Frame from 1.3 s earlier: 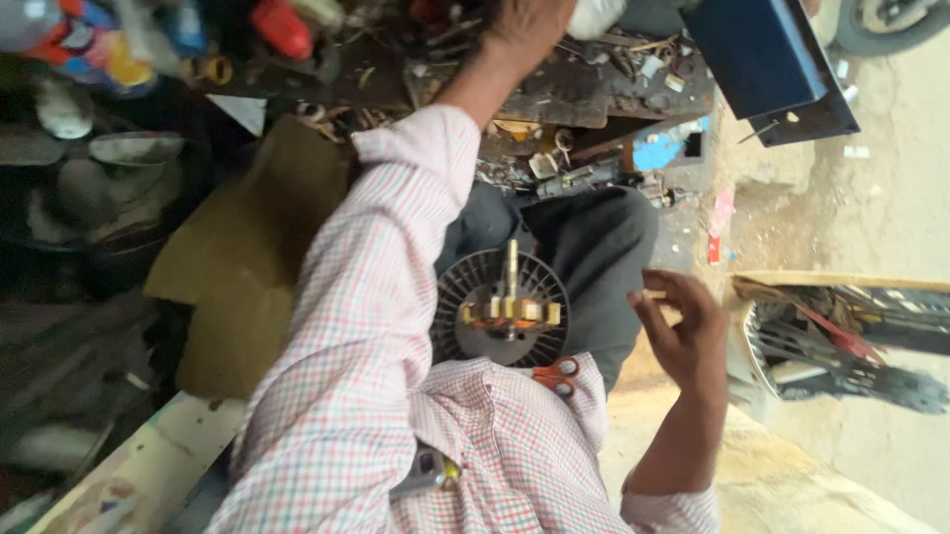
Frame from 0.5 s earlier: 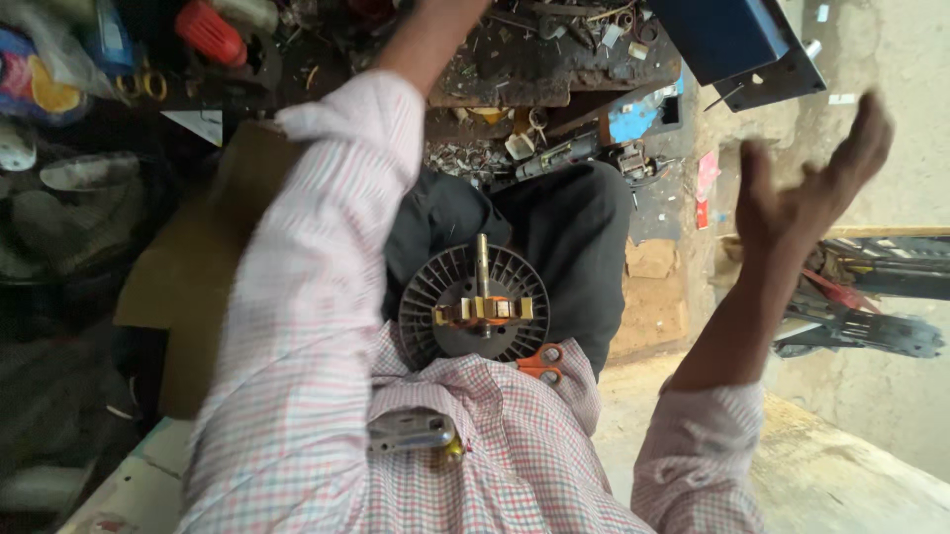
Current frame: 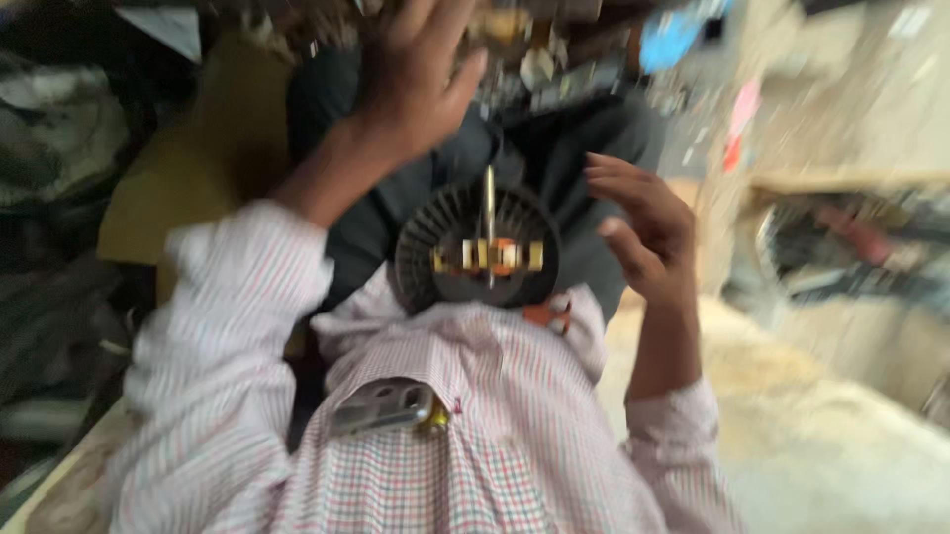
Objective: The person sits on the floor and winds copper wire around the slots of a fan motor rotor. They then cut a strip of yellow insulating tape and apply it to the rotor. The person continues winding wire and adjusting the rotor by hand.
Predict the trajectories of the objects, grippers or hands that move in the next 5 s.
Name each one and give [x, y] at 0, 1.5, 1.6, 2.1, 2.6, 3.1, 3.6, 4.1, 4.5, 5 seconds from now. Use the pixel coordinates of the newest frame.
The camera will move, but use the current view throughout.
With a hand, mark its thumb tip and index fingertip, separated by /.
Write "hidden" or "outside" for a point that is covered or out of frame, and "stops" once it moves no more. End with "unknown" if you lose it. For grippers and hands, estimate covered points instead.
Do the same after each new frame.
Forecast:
fan motor rotor with shaft: [490, 255] [487, 253] [489, 245] [501, 256] [484, 236] [479, 242] [486, 251] [496, 238] [495, 242] [488, 241]
thin copper wire: hidden hidden [519, 152] [543, 286] [514, 264] [509, 217] [504, 166] [504, 185] [515, 179] [507, 287]
right hand: [599, 223]/[611, 175] [501, 256]/[510, 246] [500, 221]/[512, 210] [501, 318]/[499, 310] [532, 298]/[522, 285] [534, 222]/[533, 214] [519, 197]/[514, 189] [508, 235]/[500, 226] [531, 223]/[535, 210] [532, 310]/[518, 296]

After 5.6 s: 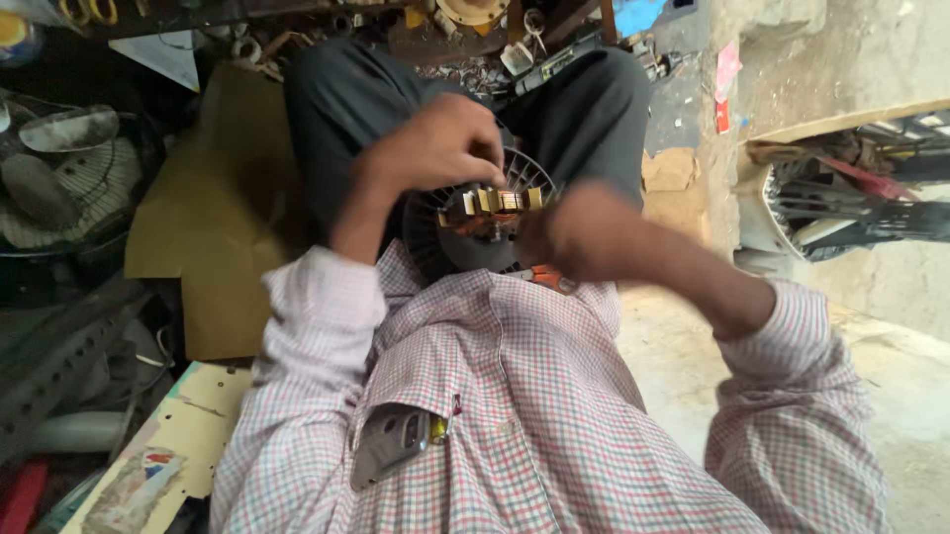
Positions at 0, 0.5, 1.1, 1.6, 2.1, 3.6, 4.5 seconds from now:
fan motor rotor with shaft: [490, 205] [491, 207] [481, 207] [499, 212] [495, 200] [511, 193] [497, 200]
thin copper wire: [522, 220] hidden hidden hidden [512, 254] hidden [518, 236]
left hand: [513, 174]/[508, 161] [527, 166]/[509, 154] [519, 167]/[500, 153] [502, 173]/[484, 168] [509, 170]/[507, 159] [491, 197]/[476, 200] [515, 170]/[510, 157]
right hand: [552, 250]/[533, 237] [554, 165]/[550, 163] [542, 183]/[536, 172] [521, 136]/[522, 122] [525, 268]/[527, 264] [524, 153]/[519, 147] [549, 248]/[539, 238]

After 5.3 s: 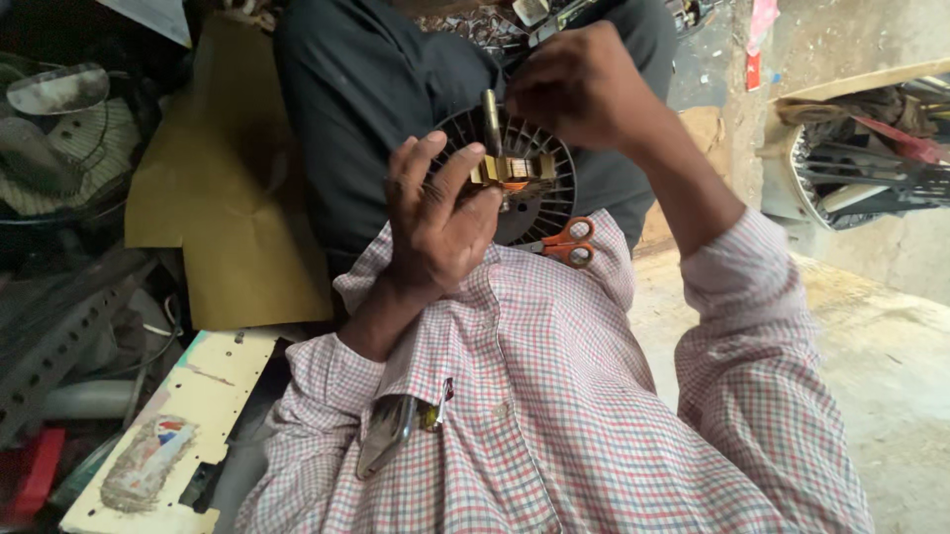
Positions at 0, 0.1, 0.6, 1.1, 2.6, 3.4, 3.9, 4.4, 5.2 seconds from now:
fan motor rotor with shaft: [503, 169] [502, 168] [512, 183] [472, 205] [510, 192] [487, 187] [464, 204] stops
thin copper wire: [502, 89] [516, 79] [518, 121] [520, 164] [478, 128] [526, 199] [436, 84] [510, 143] [432, 144]
left hand: [497, 202]/[487, 198] [495, 172]/[485, 165] [511, 225]/[499, 217] [492, 166]/[483, 156] [492, 206]/[491, 195] [480, 145]/[475, 137] [492, 229]/[493, 214] [486, 162]/[473, 157] [485, 239]/[482, 224]
right hand: [524, 110]/[525, 108] [529, 93]/[531, 86] [526, 175]/[521, 166] [541, 196]/[546, 190] [487, 151]/[486, 140] [526, 243]/[535, 240] [484, 197]/[485, 185] [523, 145]/[530, 141] [489, 213]/[479, 206]

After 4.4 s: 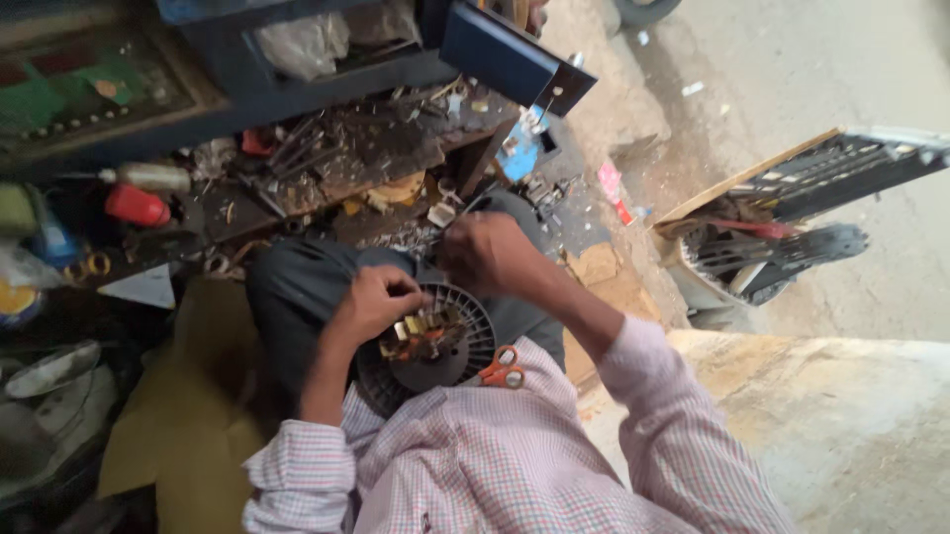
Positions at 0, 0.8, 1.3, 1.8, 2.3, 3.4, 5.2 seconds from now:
fan motor rotor with shaft: [420, 329] [411, 330] [427, 321] [426, 318] [435, 319] [430, 329] [404, 316]
thin copper wire: [436, 274] [370, 289] [423, 279] [437, 261] hidden hidden hidden
left hand: [423, 294]/[413, 294] [431, 351]/[424, 340] [399, 355]/[383, 340] [422, 350]/[429, 333] [434, 340]/[430, 334] [431, 339]/[434, 327] [418, 340]/[409, 343]
right hand: [447, 273]/[451, 269] [427, 329]/[418, 326] [432, 281]/[427, 275] [459, 251]/[456, 258] [430, 300]/[427, 312] [429, 298]/[420, 302] unknown

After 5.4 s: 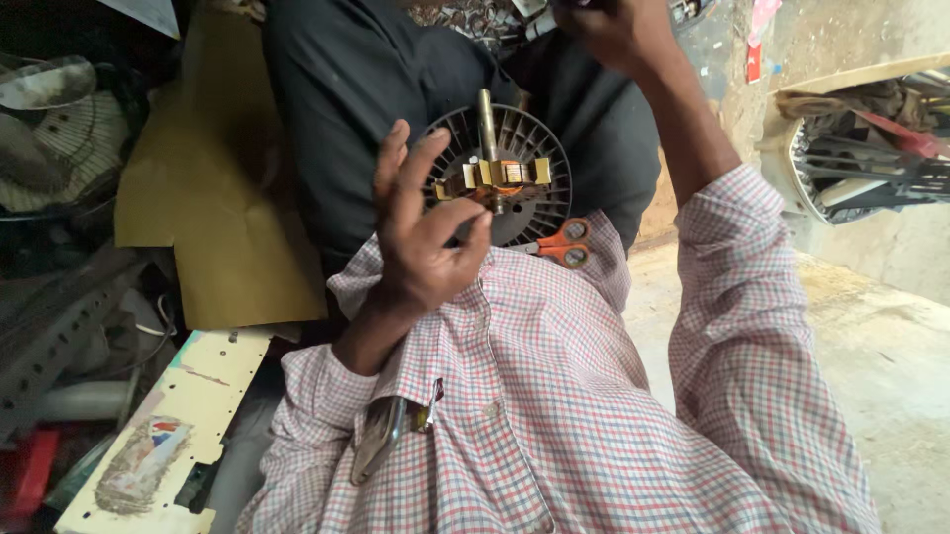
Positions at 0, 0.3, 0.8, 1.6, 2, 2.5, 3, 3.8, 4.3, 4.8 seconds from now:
fan motor rotor with shaft: [494, 175] [494, 175] [493, 177] [513, 167] [515, 179] [492, 180] [495, 180] [515, 179] [495, 176] [492, 182]
thin copper wire: hidden hidden [521, 111] [506, 86] [521, 234] [538, 177] [549, 104] [524, 228] [533, 186] hidden
left hand: [481, 208]/[468, 210] [451, 177]/[441, 172] [518, 121]/[493, 116] [490, 206]/[480, 197] [520, 141]/[519, 129] [531, 134]/[520, 112] [542, 124]/[514, 111] [532, 152]/[535, 137] [520, 152]/[515, 132] [553, 131]/[526, 111]
right hand: [569, 11]/[578, 7] [604, 37]/[603, 37] [534, 107]/[534, 92] [525, 132]/[513, 118] [532, 258]/[533, 249] [565, 212]/[542, 200] [558, 117]/[561, 111] [554, 244]/[537, 230] [576, 212]/[577, 190] [556, 138]/[560, 139]

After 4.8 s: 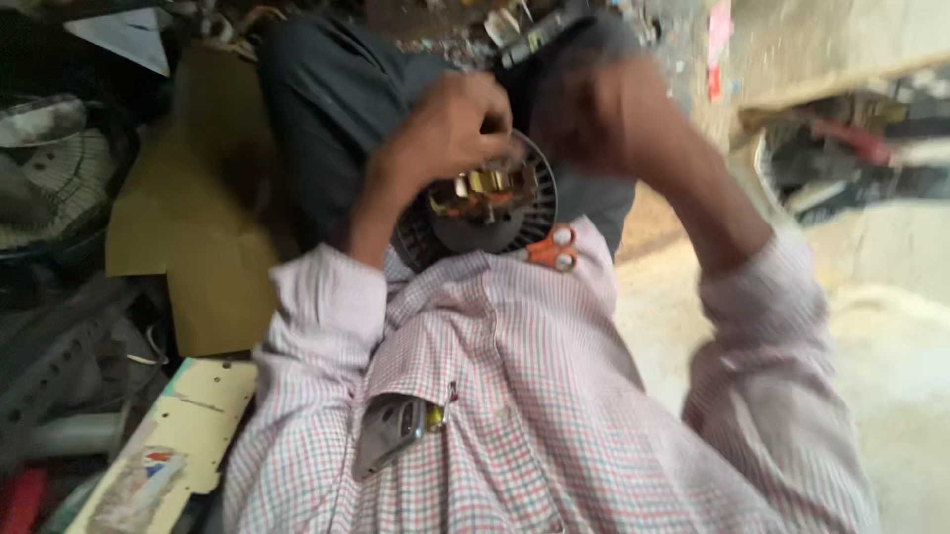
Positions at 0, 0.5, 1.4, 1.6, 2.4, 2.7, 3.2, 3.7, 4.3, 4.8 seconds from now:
fan motor rotor with shaft: [481, 187] [503, 178] [502, 175] [507, 167] [491, 170] [507, 168] [488, 177] [476, 180] [478, 187] [495, 177]
thin copper wire: hidden hidden hidden [500, 86] hidden hidden [510, 215] hidden hidden hidden
left hand: [537, 136]/[511, 118] [503, 126]/[475, 120] [507, 144]/[503, 136] [495, 185]/[476, 188] [510, 125]/[479, 121] [496, 184]/[500, 172] [514, 131]/[497, 119] [519, 125]/[501, 106] [523, 138]/[502, 116] [512, 141]/[484, 136]
right hand: [539, 146]/[543, 146] [526, 108]/[526, 97] [543, 250]/[526, 236] [528, 133]/[524, 122] [531, 90]/[537, 84] [530, 220]/[513, 210] [553, 235]/[534, 226] [548, 163]/[539, 153] [540, 159]/[543, 154] [528, 105]/[533, 100]

